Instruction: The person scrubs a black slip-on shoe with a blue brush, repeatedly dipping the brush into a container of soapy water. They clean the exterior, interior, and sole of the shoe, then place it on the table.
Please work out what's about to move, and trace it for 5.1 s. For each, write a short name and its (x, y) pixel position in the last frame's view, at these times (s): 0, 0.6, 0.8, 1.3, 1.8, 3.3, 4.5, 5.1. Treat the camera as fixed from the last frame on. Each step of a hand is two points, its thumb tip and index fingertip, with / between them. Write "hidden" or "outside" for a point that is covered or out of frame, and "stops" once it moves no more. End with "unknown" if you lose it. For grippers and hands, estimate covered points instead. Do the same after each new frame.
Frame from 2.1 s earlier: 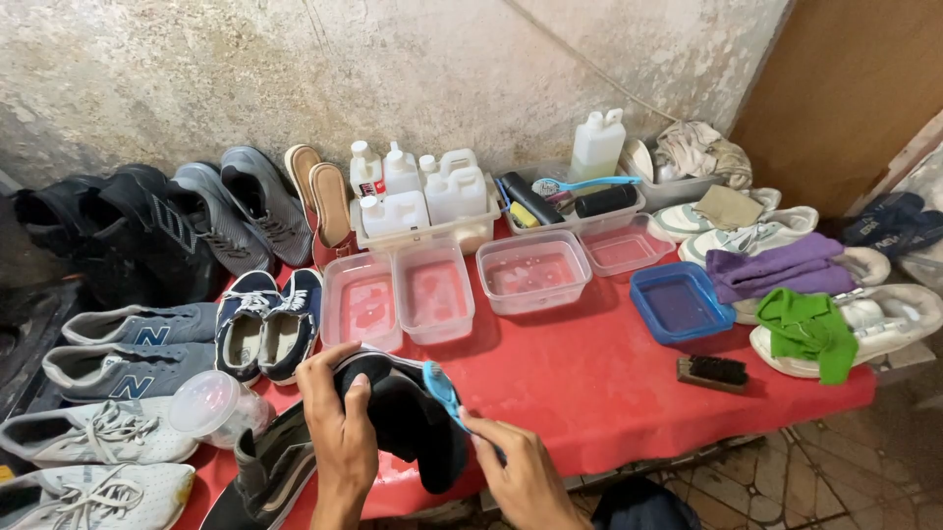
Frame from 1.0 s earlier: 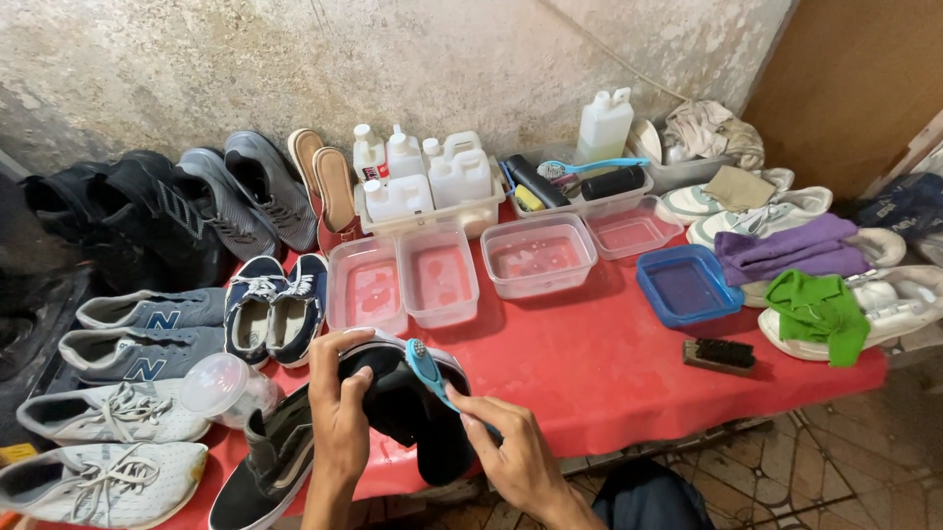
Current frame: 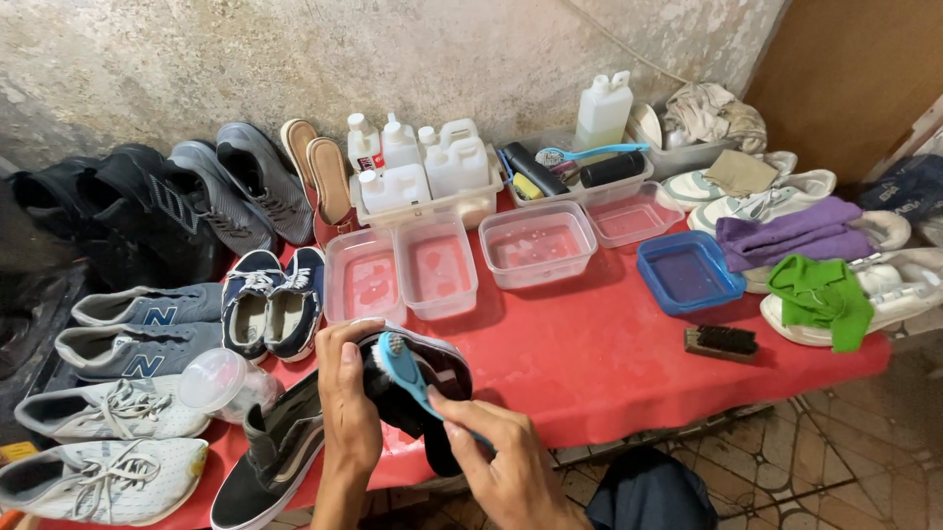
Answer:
blue scrubbing brush: (414, 381) (395, 407) (404, 387) (444, 384) (470, 393) (432, 260) (445, 390) (444, 394)
left hand: (343, 347)/(384, 330) (329, 349)/(363, 327) (332, 352)/(359, 328) (340, 350)/(368, 330) (374, 352)/(364, 328) (371, 355)/(360, 320) (367, 361)/(340, 320) (379, 350)/(348, 318)
right hand: (450, 422)/(427, 396) (439, 450)/(411, 418) (442, 436)/(420, 398) (465, 423)/(447, 396) (493, 423)/(478, 407) (475, 264)/(452, 264) (479, 428)/(458, 403) (476, 438)/(455, 411)

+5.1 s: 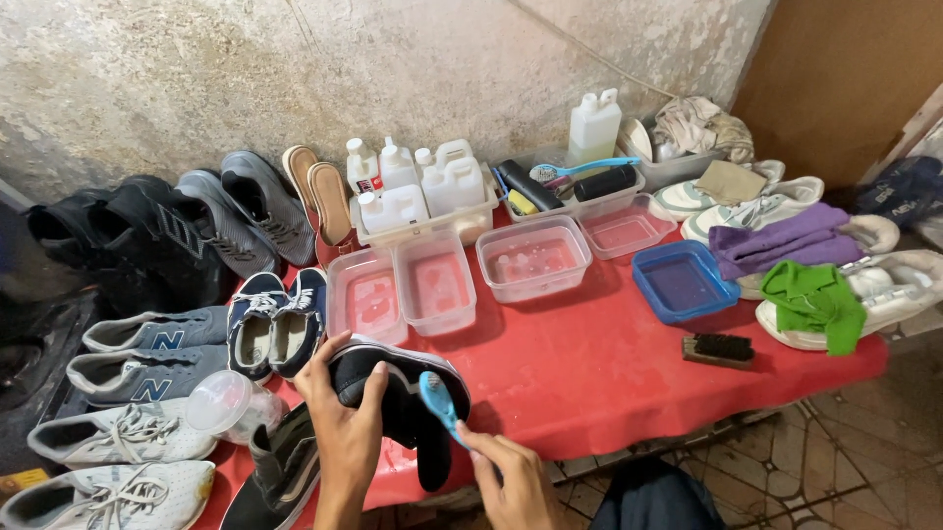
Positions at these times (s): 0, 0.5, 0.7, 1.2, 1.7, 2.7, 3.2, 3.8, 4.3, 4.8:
blue scrubbing brush: (445, 409) (460, 404) (443, 391) (432, 384) (450, 394) (441, 396) (477, 390) (469, 397) (492, 397) (470, 354)
left hand: (380, 367)/(350, 336) (378, 373)/(353, 341) (378, 376)/(355, 341) (373, 377)/(348, 343) (373, 375)/(348, 341) (342, 368)/(360, 337) (332, 366)/(349, 339) (363, 363)/(336, 341) (325, 361)/(314, 353) (330, 365)/(327, 363)
right hand: (477, 452)/(456, 426) (492, 440)/(472, 416) (480, 415)/(459, 395) (462, 396)/(439, 380) (482, 418)/(462, 401) (466, 433)/(448, 400) (501, 418)/(487, 395) (502, 434)/(479, 406) (513, 433)/(499, 399) (484, 380)/(476, 355)

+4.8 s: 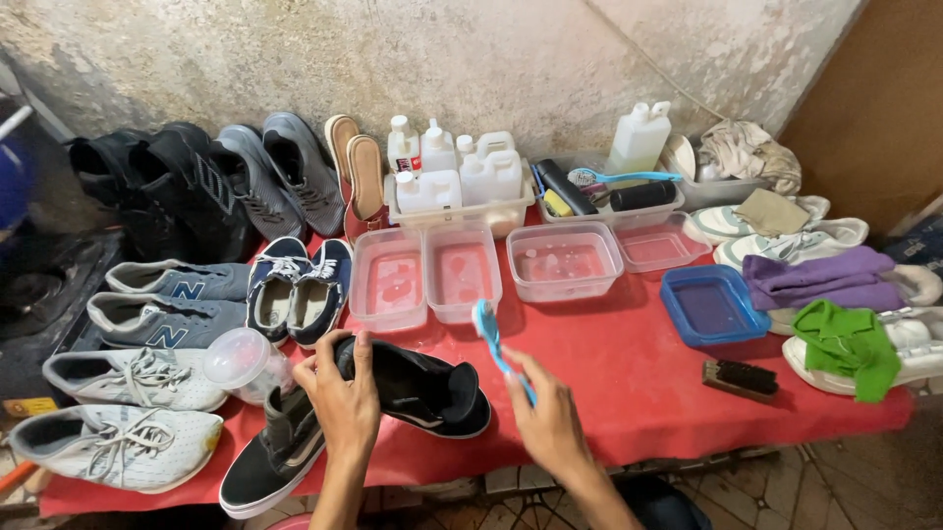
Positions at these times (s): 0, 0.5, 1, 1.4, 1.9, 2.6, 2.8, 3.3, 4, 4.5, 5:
black sneaker with white stripe: (415, 389) (412, 390) (415, 390) (416, 397) (414, 393) (423, 396) (431, 395) (437, 399) (453, 406) (425, 430) (415, 413)
blue scrubbing brush: (497, 346) (471, 285) (467, 275) (482, 401) (479, 395) (491, 394) (491, 408) (487, 438) hidden hidden hidden
left hand: (360, 337)/(354, 335) (364, 351)/(348, 337) (360, 350)/(346, 337) (359, 357)/(346, 349) (361, 360)/(357, 346) (379, 369)/(376, 352) (384, 371)/(380, 353) (391, 363)/(383, 350) (439, 429)/(379, 340) (416, 464)/(358, 407) (411, 423)/(368, 367)
right hand: (509, 374)/(502, 348) (501, 283)/(493, 292) (499, 292)/(479, 273) (512, 431)/(483, 399) (512, 459)/(482, 395) (502, 437)/(493, 395) (502, 458)/(491, 405) (505, 484)/(491, 430) unknown

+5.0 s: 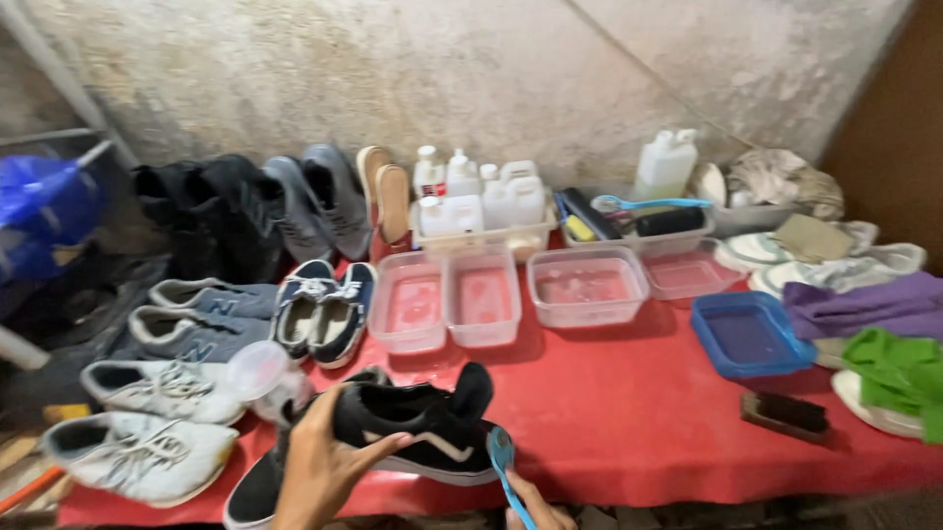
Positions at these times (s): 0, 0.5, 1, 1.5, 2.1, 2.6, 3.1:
black sneaker with white stripe: (417, 430) (441, 415) (440, 413) (439, 423) (444, 418) (457, 417) (473, 422)
blue scrubbing brush: hidden (485, 290) (480, 285) (517, 410) (527, 428) (520, 443) (513, 448)
left hand: (411, 440)/(370, 384) (428, 427)/(377, 381) (423, 425)/(376, 386) (420, 447)/(375, 396) (431, 433)/(380, 403) (448, 422)/(377, 407) (468, 435)/(404, 395)

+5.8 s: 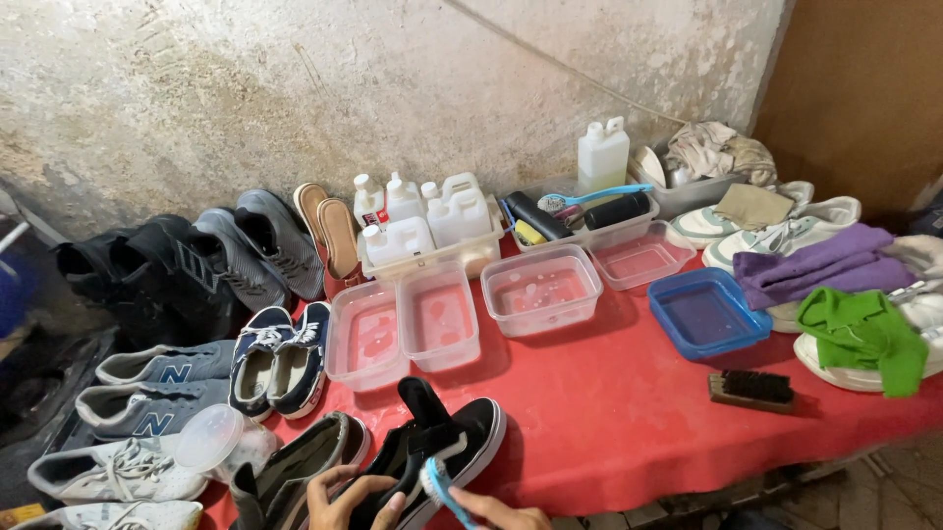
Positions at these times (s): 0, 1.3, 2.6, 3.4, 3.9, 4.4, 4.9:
black sneaker with white stripe: (432, 456) (428, 459) (431, 462) (432, 460) (434, 459) (460, 440) (466, 445)
blue scrubbing brush: hidden (466, 472) (467, 487) (473, 467) (474, 458) (516, 431) (511, 458)
left hand: (405, 496)/(394, 487) (413, 497)/(404, 488) (422, 496)/(410, 484) (411, 492)/(409, 481) (413, 495)/(410, 483) (431, 472)/(430, 462) (427, 511)/(426, 479)

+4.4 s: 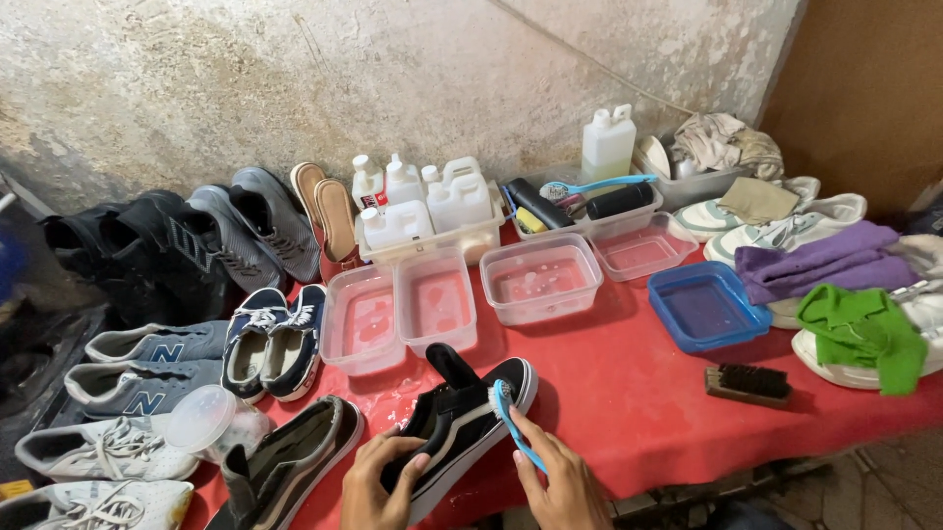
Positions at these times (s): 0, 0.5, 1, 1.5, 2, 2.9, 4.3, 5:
blue scrubbing brush: (511, 420) (504, 446) (512, 446) (494, 477) (482, 484) (502, 466) (502, 469) (487, 466)
left hand: (424, 458)/(423, 448) (418, 496)/(418, 465) (459, 442)/(461, 436) (453, 442)/(457, 442) (453, 440)/(457, 444) (454, 440)/(458, 443) (451, 433)/(455, 425) (451, 431)/(453, 425)
right hand: (518, 454)/(510, 408) (512, 487)/(500, 436) (516, 471)/(513, 431) (500, 499)/(491, 463) (489, 510)/(477, 470) (501, 495)/(499, 461) (492, 483)/(491, 436) (477, 474)/(479, 435)

